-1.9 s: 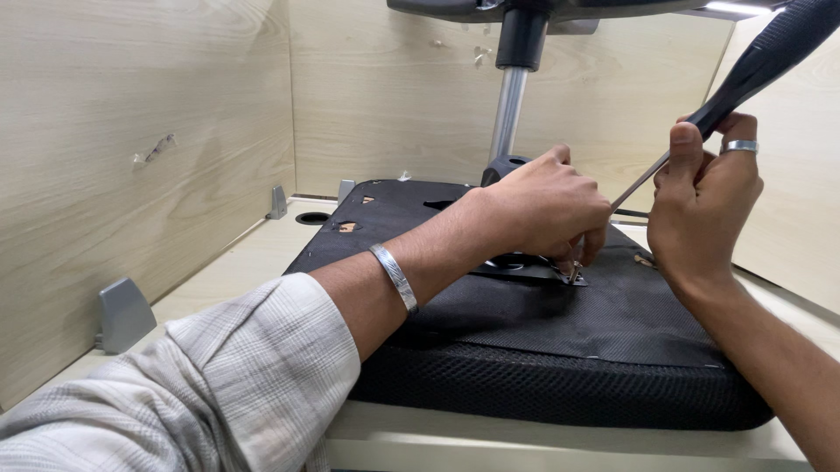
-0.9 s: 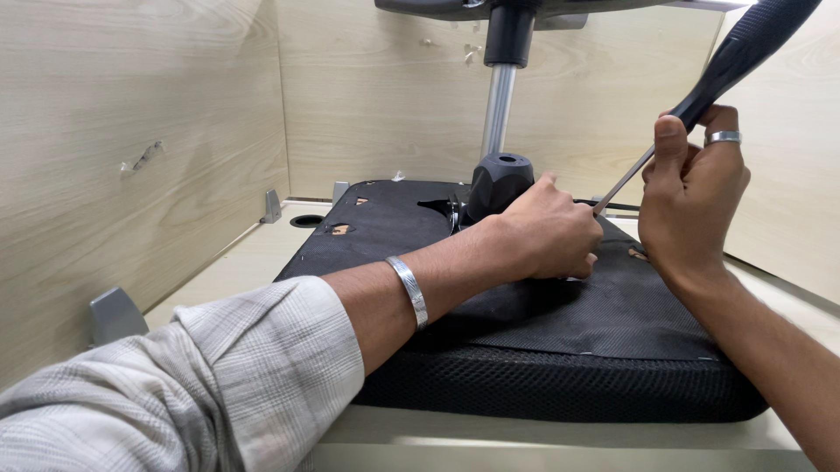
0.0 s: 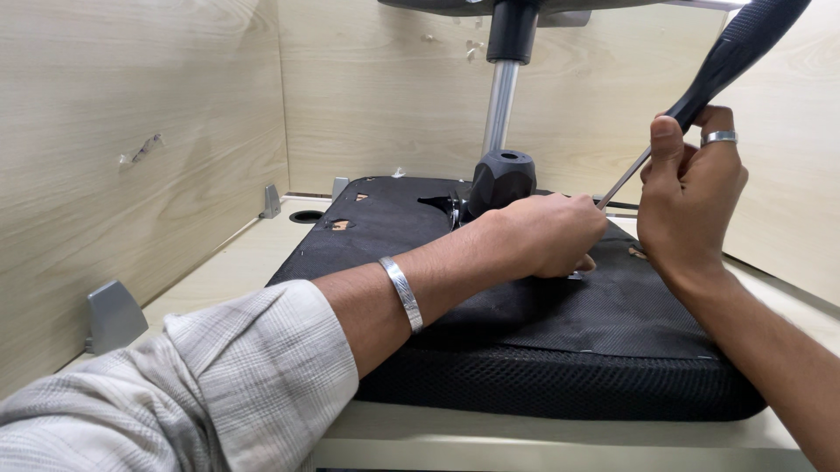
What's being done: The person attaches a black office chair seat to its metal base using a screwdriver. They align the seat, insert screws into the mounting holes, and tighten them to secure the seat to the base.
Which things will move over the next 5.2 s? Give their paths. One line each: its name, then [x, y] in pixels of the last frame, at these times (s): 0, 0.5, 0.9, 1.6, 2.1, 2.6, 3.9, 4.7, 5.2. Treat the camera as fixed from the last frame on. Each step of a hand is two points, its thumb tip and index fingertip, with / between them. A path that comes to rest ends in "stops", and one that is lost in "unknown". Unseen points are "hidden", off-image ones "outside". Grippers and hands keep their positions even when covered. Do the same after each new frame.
black-handled screwdriver: [702, 90] [700, 89] [702, 92] [700, 89] [674, 96] [637, 102] [632, 114] [623, 113] [636, 109]
left hand: [586, 274]/[572, 249] [581, 277]/[578, 264] [597, 274]/[568, 246] [624, 139]/[607, 136] [630, 121]/[640, 114] [641, 123]/[623, 105] [644, 138]/[623, 135] [634, 138]/[612, 126] [643, 134]/[628, 119]
right hand: [657, 115]/[660, 136] [657, 114]/[664, 128] [659, 115]/[665, 127] [655, 108]/[668, 129] [638, 125]/[632, 126] [622, 141]/[596, 120] [597, 158]/[589, 179] [605, 148]/[607, 154] [620, 147]/[605, 160]

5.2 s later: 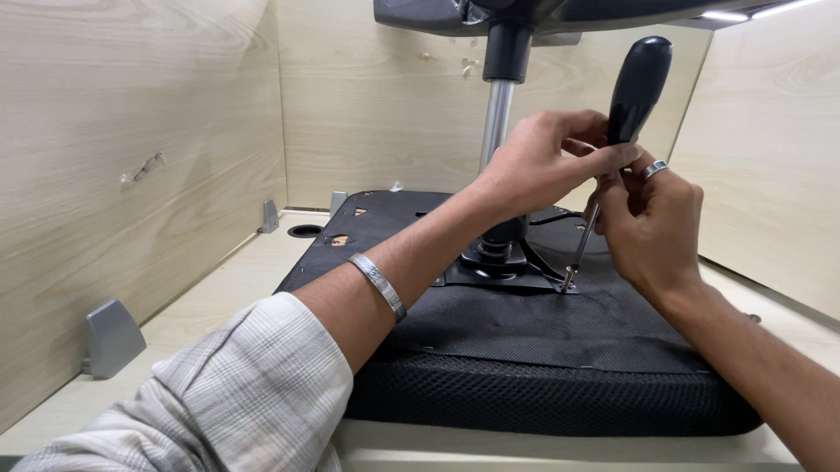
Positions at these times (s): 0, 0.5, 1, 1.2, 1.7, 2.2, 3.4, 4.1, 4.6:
black-handled screwdriver: [623, 132] [630, 135] [620, 137] [624, 149] [629, 139] [700, 134] [713, 137] outside outside
silver screw: [570, 278] [569, 278] [570, 281] [569, 279] [566, 280] [566, 280] hidden [735, 302] hidden
left hand: [631, 157]/[617, 141] [642, 162]/[620, 140] [639, 161]/[616, 145] [639, 169]/[623, 153] [641, 166]/[628, 145] [600, 240]/[593, 226] [605, 232]/[604, 229] [755, 288]/[734, 289] [738, 292]/[733, 278]
right hand: [610, 168]/[595, 180] [601, 171]/[607, 173] [601, 172]/[614, 174] [626, 164]/[603, 186] [588, 172]/[597, 156] [649, 141]/[658, 143] [659, 141]/[668, 145] [811, 252]/[815, 240] [801, 273]/[813, 263]

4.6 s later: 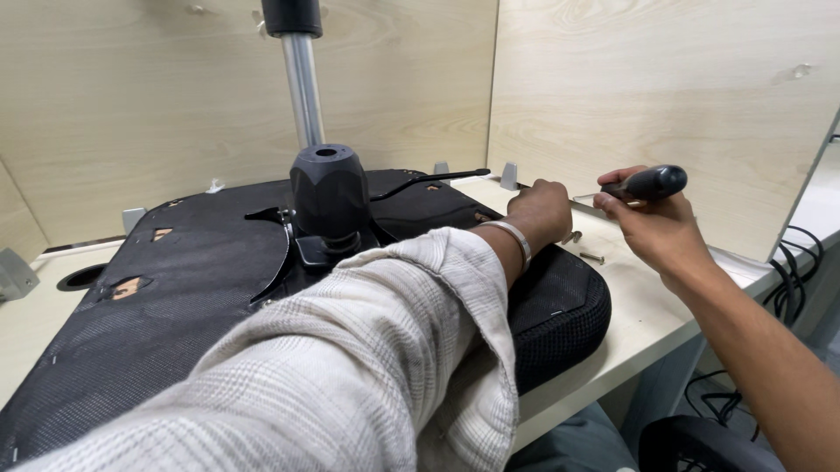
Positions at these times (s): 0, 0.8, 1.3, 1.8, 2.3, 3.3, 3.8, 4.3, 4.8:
black-handled screwdriver: [637, 187] [440, 78] [259, 103] [253, 141] [252, 139] [232, 137] [253, 134] [260, 130] [251, 131]
left hand: [557, 223]/[552, 212] [290, 113]/[293, 131] [243, 180]/[266, 191] [263, 278]/[263, 278] [261, 287]/[266, 284] [261, 276]/[279, 269] [269, 279]/[284, 273] [270, 280]/[283, 273] [267, 286]/[278, 273]
right hand: [596, 201]/[602, 189] [392, 96]/[383, 101] [220, 122]/[224, 122] [213, 176]/[242, 173] [207, 177]/[232, 168] [217, 168]/[240, 60] [249, 165]/[269, 50] [232, 164]/[260, 40] [247, 164]/[279, 1]

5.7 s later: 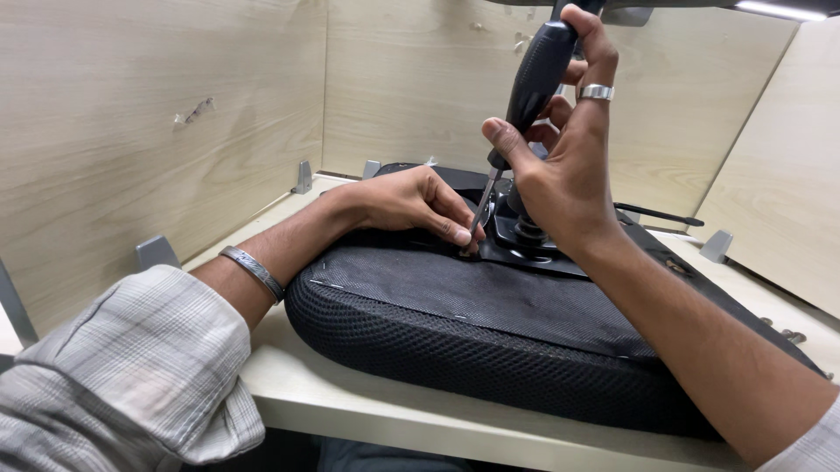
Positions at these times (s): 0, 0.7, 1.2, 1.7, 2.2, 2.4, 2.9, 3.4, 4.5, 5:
black-handled screwdriver: [524, 109] [518, 108] [525, 107] [516, 107] [507, 109] [506, 107] [514, 106] [527, 111] [521, 109] [521, 106]
right hand: [489, 124]/[572, 27] [495, 124]/[566, 18] [517, 121]/[587, 20] [510, 127]/[567, 11] [482, 139]/[556, 25] [485, 134]/[557, 19] [493, 131]/[567, 25] [495, 117]/[578, 36] [500, 104]/[576, 31] [528, 106]/[568, 32]

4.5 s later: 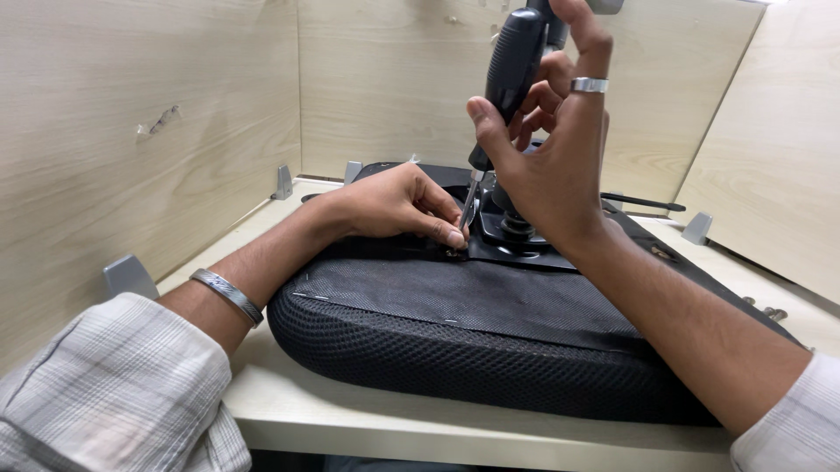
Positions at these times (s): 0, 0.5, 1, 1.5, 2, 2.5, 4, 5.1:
black-handled screwdriver: [500, 102] [500, 99] [503, 104] [512, 100] [505, 95] [501, 84] [505, 96] [516, 83]
left hand: [458, 243]/[462, 240] [449, 253]/[469, 235] [454, 250]/[461, 240] [458, 237]/[468, 233] [462, 230]/[468, 229] [457, 220]/[466, 222] [459, 236]/[465, 231] [453, 249]/[470, 225]
right hand: [479, 98]/[552, 19] [507, 99]/[544, 21] [468, 106]/[553, 20] [493, 99]/[554, 22] [487, 98]/[544, 9] [485, 99]/[537, 12] [469, 108]/outside [515, 95]/[564, 3]

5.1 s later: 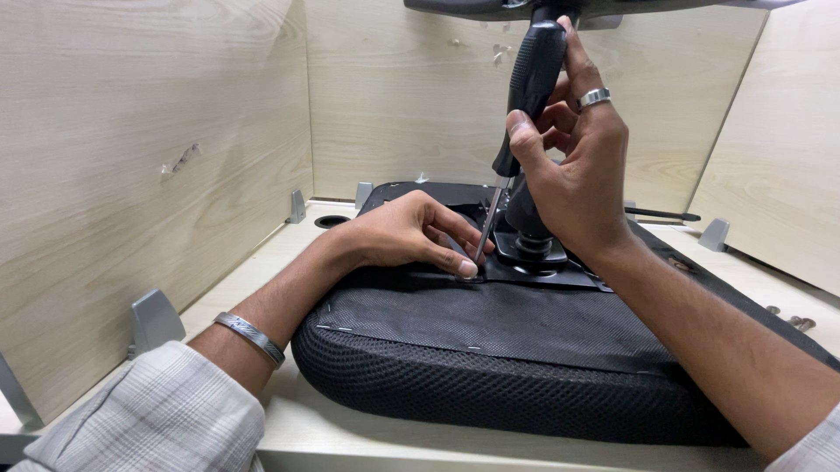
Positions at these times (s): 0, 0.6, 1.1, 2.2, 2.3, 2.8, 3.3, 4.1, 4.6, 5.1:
black-handled screwdriver: [522, 111] [515, 115] [508, 122] [511, 124] [510, 124] [512, 125] [508, 127] [519, 127] [520, 130] [512, 134]
left hand: [469, 271]/[483, 246] [476, 258]/[475, 258] [473, 255]/[480, 257] [476, 251]/[484, 252] [474, 250]/[485, 252] [475, 251]/[485, 251] [477, 254]/[485, 255] [472, 279]/[478, 265] [466, 280]/[461, 273] [443, 282]/[452, 247]
right hand: [522, 123]/[565, 37] [508, 122]/[556, 46] [488, 132]/[538, 45] [494, 132]/[547, 55] [492, 131]/[545, 56] [491, 133]/[549, 53] [501, 139]/[542, 49] [500, 130]/[560, 37] [508, 137]/[570, 40] [505, 138]/[559, 42]

